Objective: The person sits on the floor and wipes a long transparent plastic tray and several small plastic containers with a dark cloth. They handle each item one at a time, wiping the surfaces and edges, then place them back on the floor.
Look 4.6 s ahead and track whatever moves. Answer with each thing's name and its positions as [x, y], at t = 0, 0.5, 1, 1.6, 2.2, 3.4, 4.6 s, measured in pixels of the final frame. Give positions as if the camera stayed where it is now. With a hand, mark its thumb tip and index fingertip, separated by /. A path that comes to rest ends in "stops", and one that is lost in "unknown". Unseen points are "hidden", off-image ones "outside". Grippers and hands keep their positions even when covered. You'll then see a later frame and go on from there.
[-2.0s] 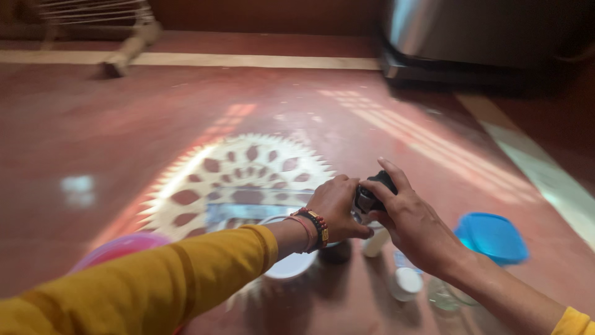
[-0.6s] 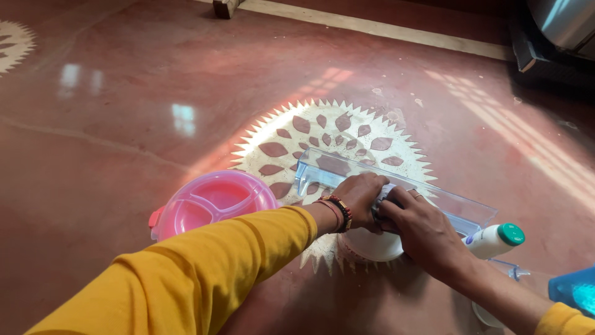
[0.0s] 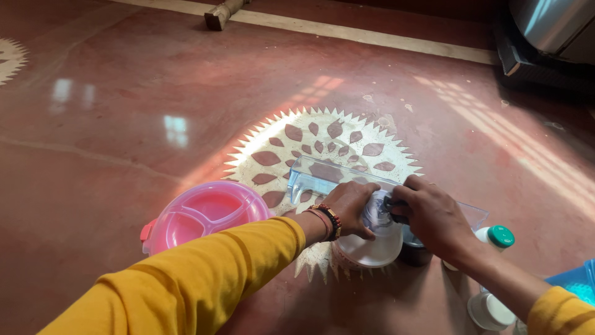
dark cloth: [395, 208] [406, 232] [401, 206] [396, 226] [392, 205] [391, 204] [388, 235]
right hand: [396, 206]/[395, 200] [404, 236]/[393, 225] [396, 221]/[391, 210] [408, 250]/[382, 224] [414, 215]/[384, 198] [408, 205]/[389, 191] [407, 249]/[377, 232]

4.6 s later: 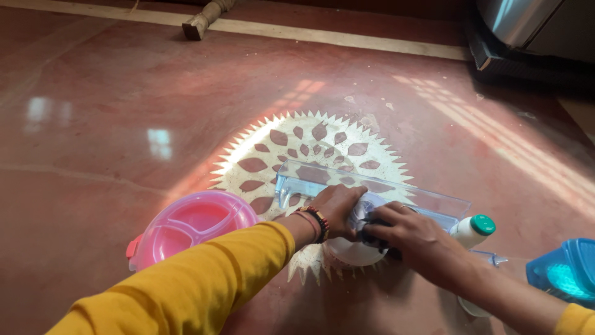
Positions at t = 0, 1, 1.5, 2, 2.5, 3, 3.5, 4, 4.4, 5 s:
dark cloth: [376, 233] [403, 225] [409, 212] [417, 190] [421, 212] [397, 212] [447, 210] [449, 233] [500, 230] [523, 297]
small clear container with lavender lid: [366, 212] [368, 211] [378, 192] [390, 181] [399, 194] [364, 184] [381, 188] [392, 185] [445, 184] [477, 269]
left hand: [357, 240]/[363, 190] [358, 237]/[360, 187] [388, 192]/[370, 195] [401, 173]/[395, 188] [413, 193]/[395, 202] [378, 201]/[341, 191] [386, 213]/[360, 186] [395, 213]/[374, 173] [443, 215]/[407, 163] [482, 235]/[447, 237]
right hand: [394, 245]/[364, 230] [411, 234]/[386, 217] [409, 209]/[410, 192] [422, 201]/[418, 178] [424, 201]/[427, 184] [405, 200]/[400, 182] [455, 158]/[449, 173] [404, 190]/[418, 190] [458, 179]/[452, 193] [484, 257]/[474, 250]

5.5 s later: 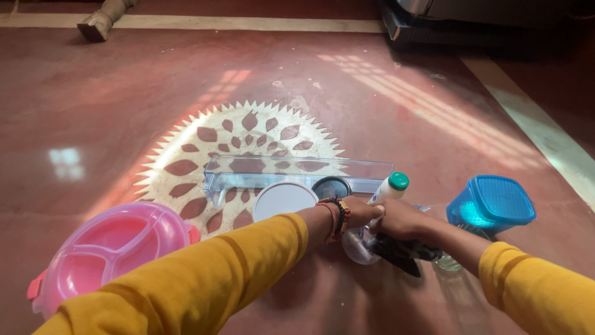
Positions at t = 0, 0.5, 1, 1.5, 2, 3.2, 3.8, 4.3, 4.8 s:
dark cloth: [402, 253] [399, 248] [451, 232] [519, 282] [507, 286] [369, 174] [296, 172] [308, 187] [312, 192]
clear ribbed glass jar: [448, 261] [448, 261] [448, 261] [448, 261] [466, 259] [307, 176] [271, 191] [276, 191] [282, 195]
left hand: [383, 209]/[367, 212] [385, 208]/[368, 211] [399, 203]/[384, 210] [439, 248]/[438, 242] [453, 253]/[455, 246] [328, 198]/[311, 149] [314, 203]/[302, 163] [306, 217]/[310, 183] [308, 216]/[316, 179]
right hand: [373, 229]/[372, 219] [372, 222]/[375, 217] [411, 209]/[419, 208] [465, 260]/[485, 249] [471, 255]/[479, 249] [346, 124]/[345, 138] [291, 187]/[302, 163] [314, 206]/[300, 192] [311, 205]/[299, 201]

